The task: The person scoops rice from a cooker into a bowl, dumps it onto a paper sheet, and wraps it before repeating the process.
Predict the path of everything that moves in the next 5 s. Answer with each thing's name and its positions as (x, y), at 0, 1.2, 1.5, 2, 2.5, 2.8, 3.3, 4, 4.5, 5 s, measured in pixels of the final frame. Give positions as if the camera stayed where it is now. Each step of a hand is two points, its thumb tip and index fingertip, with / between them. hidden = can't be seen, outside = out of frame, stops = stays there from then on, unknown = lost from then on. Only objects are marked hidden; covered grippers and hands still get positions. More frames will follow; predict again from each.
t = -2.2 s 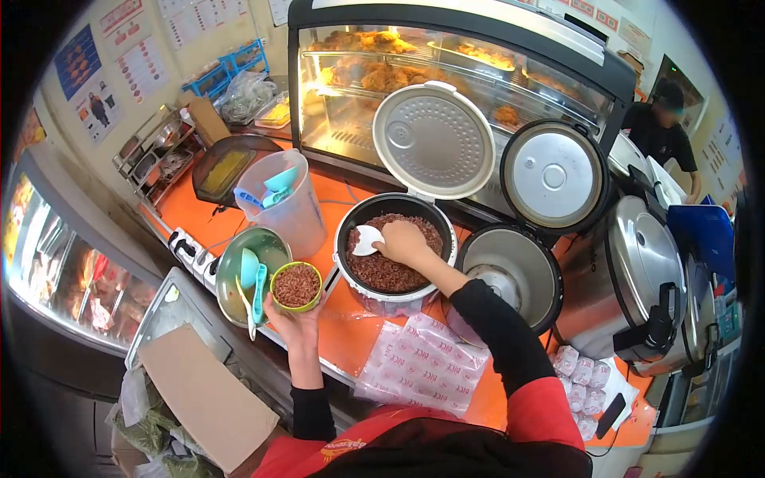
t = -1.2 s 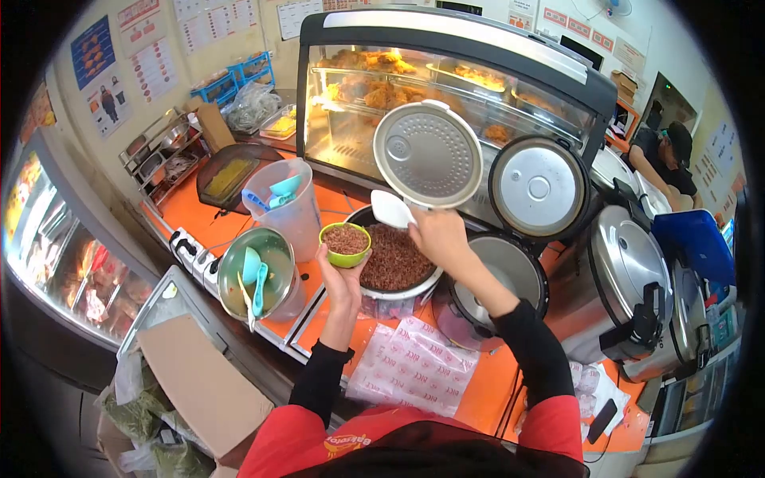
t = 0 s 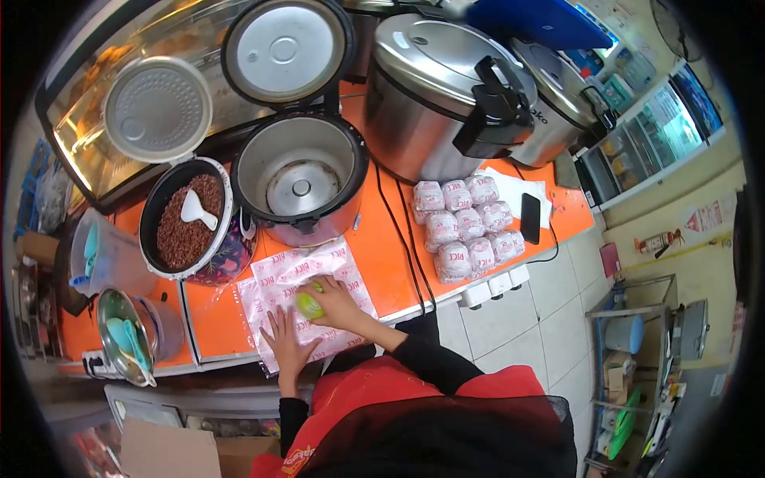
small green bowl: (311, 304) (375, 239) stops
left hand: (320, 341)/(290, 311) (303, 334)/(300, 332) (304, 345)/(302, 339) (297, 348)/(301, 340) (297, 350)/(300, 340) (288, 337)/(289, 330) (276, 306)/(272, 307) (260, 323)/(260, 328) (283, 328)/(266, 320) (267, 305)/(264, 299)
right hand: (316, 319)/(303, 288) (353, 336)/(344, 326) (351, 320)/(347, 309) (346, 315)/(333, 306) (330, 333)/(318, 320) (355, 324)/(350, 315) (349, 293)/(345, 281) (344, 289)/(342, 278) (346, 289)/(343, 276) (316, 265)/(304, 252)

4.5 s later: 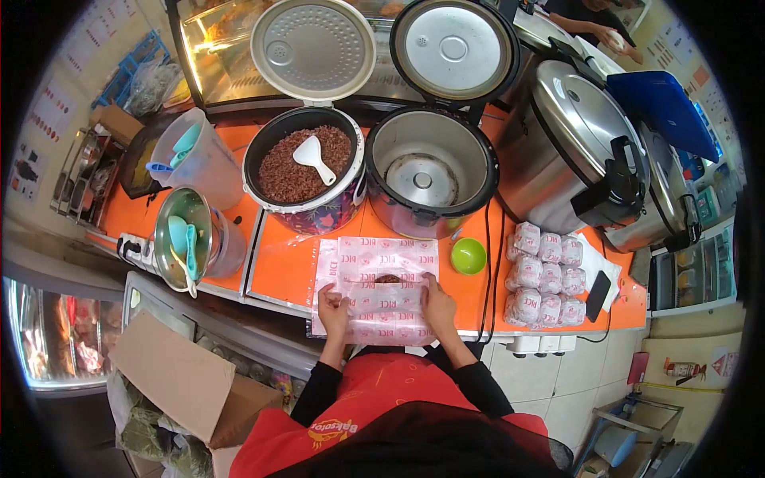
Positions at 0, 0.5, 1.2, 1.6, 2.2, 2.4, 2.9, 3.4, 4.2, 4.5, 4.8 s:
small green bowl: (467, 256) (467, 256) (467, 256) (467, 256) (467, 256) (467, 256) (467, 256) (467, 256) (465, 257) (451, 271) (379, 254)
pink printed rice wrapper: (387, 290) (383, 289) (391, 288) (392, 289) (394, 284) (396, 278) (396, 290) (462, 275) (585, 252) stops
left hand: (347, 299)/(335, 285) (342, 272)/(342, 265) (376, 304)/(365, 287) (366, 298)/(371, 290) (371, 289)/(373, 275) (376, 277)/(386, 251) (388, 310)/(380, 273) (456, 279)/(454, 267) (457, 257)/(454, 245) (436, 263)/(446, 261) (347, 236)/(390, 234)
right hand: (425, 290)/(428, 277) (405, 256)/(400, 239) (409, 309)/(404, 301) (410, 309)/(409, 301) (415, 293)/(417, 278) (420, 279)/(417, 257) (401, 314)/(416, 282) (457, 283)/(457, 266) (584, 247)/(588, 246) (603, 262)/(614, 260) (372, 153)/(377, 146)

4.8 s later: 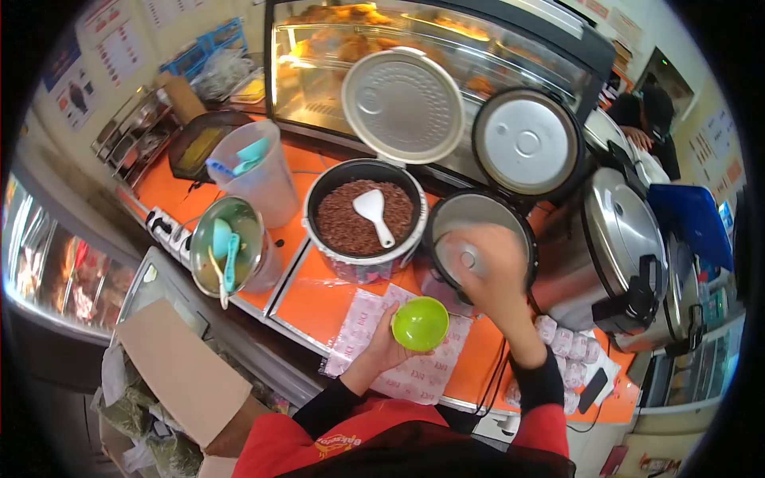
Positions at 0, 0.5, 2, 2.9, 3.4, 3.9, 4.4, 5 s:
small green bowl: (420, 324) (354, 295) (351, 287) (288, 259) (358, 211) (356, 225) (346, 199) (334, 200)
white rice paddle: (373, 213) (370, 176) (372, 204) (366, 219) (411, 203) (374, 209) (359, 202) (348, 201)
left hand: (395, 301)/(433, 308) (326, 282)/(360, 273) (319, 286)/(347, 272) (271, 264)/(277, 248) (373, 222)/(352, 202) (379, 208)/(348, 191) (344, 177)/(342, 183) (320, 190)/(335, 182)
right hand: (456, 251)/(463, 247) (382, 179)/(384, 174) (385, 200)/(384, 196) (376, 216)/(374, 213) (401, 211)/(405, 210) (385, 226)/(387, 226) (370, 229)/(366, 204) (361, 204)/(369, 225)

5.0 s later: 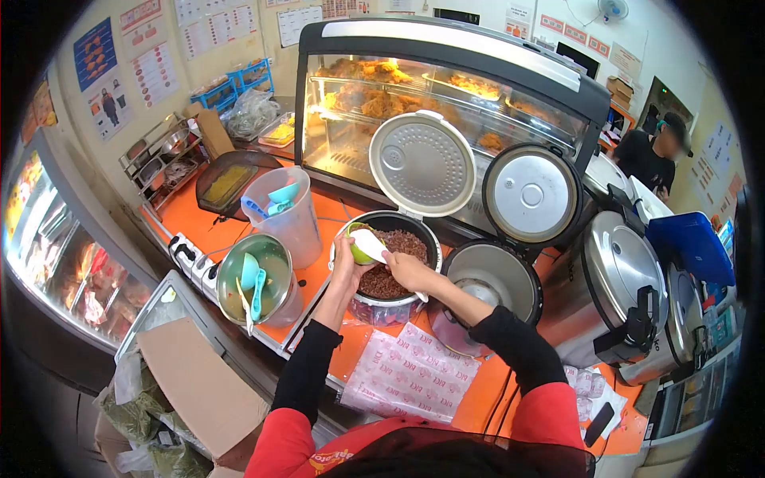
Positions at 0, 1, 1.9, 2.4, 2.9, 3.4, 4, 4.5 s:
small green bowl: (361, 246) (296, 283) (361, 249) (366, 253) (352, 253) (384, 297) (439, 387) (462, 388)
white rice paddle: (373, 247) (377, 248) (381, 249) (375, 252) (362, 245) (395, 247) stops
round portion of red rice: hidden (296, 280) (364, 238) (358, 242) (353, 246) (384, 293) (411, 355) (425, 386)
left hand: (349, 236)/(361, 230) (272, 284)/(291, 270) (356, 239)/(353, 237) (358, 251)/(350, 240) (340, 249)/(339, 239) (377, 320)/(358, 293) (408, 405)/(402, 367) (402, 406)/(396, 365)
right hand: (384, 250)/(390, 270) (373, 253)/(382, 257) (390, 273)/(390, 258) (389, 254)/(398, 267) (381, 247)/(385, 261) (385, 317)/(390, 287) (427, 402)/(444, 375) (448, 396)/(474, 376)

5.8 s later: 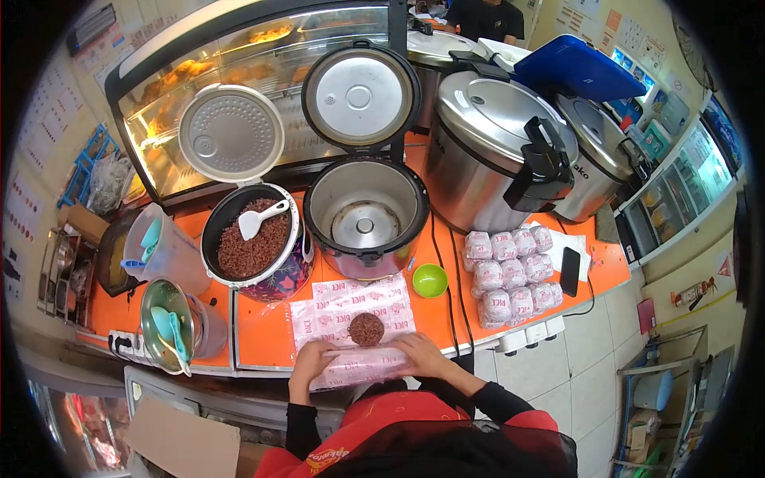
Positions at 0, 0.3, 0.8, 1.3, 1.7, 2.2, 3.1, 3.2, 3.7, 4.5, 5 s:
left hand: (334, 356)/(334, 350) (329, 334)/(326, 336) (345, 341)/(341, 339) (333, 343)/(327, 328) (329, 326)/(330, 320) (325, 326)/(316, 317) (366, 357)/(366, 349) (371, 369)/(375, 360) (378, 359)/(375, 334) (346, 348)/(350, 338) (351, 339)/(349, 322)
right hand: (397, 357)/(396, 346) (397, 324)/(400, 322) (394, 323)/(397, 317) (399, 326)/(398, 312) (384, 303)/(374, 282) (375, 303)/(371, 293) (378, 305)/(371, 295) (378, 303)/(371, 293) (378, 331)/(369, 326) (395, 344)/(393, 336) (395, 335)/(390, 322)

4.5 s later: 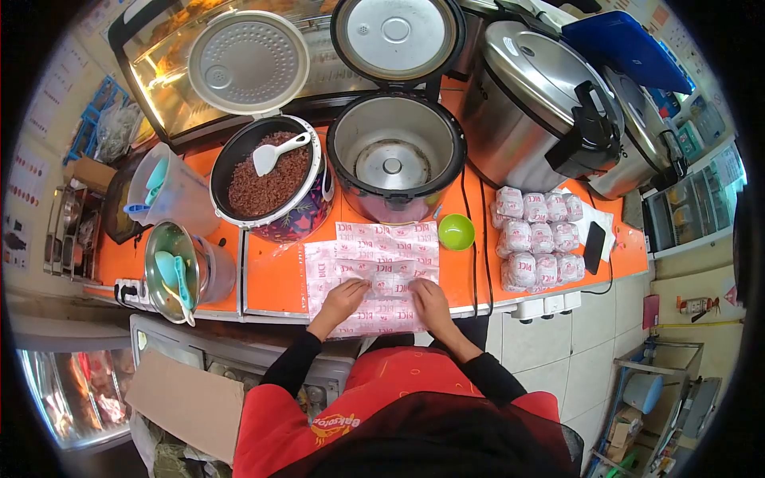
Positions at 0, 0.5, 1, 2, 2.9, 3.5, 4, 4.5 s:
small green bowl: (455, 232) (455, 232) (455, 232) (455, 232) (455, 232) (447, 247) (296, 255) (281, 236)
white rice paddle: (275, 153) (275, 153) (275, 153) (275, 153) (275, 153) (275, 153) (255, 137) (276, 154)
pink printed rice wrapper: (387, 282) (388, 280) (388, 279) (466, 263) (578, 237) hidden hidden hidden
left hand: (361, 297)/(367, 287) (367, 288)/(366, 269) (369, 284)/(369, 268) (463, 281)/(455, 247) (402, 285)/(390, 257) (431, 243)/(439, 237) (266, 246)/(294, 227) (254, 237)/(277, 214)
right hand: (414, 297)/(413, 288) (414, 287)/(411, 273) (408, 286)/(404, 265) (462, 269)/(459, 255) (582, 231)/(591, 229) (358, 143)/(348, 131) (257, 132)/(260, 130) (281, 160)/(286, 153)

